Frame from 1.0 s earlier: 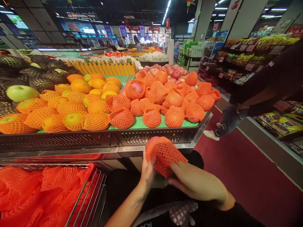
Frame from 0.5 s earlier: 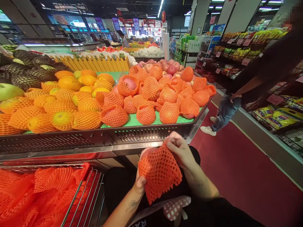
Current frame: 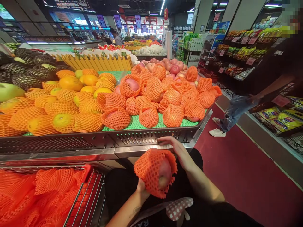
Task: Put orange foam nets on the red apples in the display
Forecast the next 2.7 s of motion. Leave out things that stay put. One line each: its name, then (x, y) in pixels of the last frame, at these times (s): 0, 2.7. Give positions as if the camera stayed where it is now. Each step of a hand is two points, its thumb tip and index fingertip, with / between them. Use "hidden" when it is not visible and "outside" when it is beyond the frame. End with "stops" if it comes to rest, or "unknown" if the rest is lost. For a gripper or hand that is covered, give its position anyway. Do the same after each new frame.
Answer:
right hand: (168, 151)/(158, 144) (168, 162)/(165, 144)

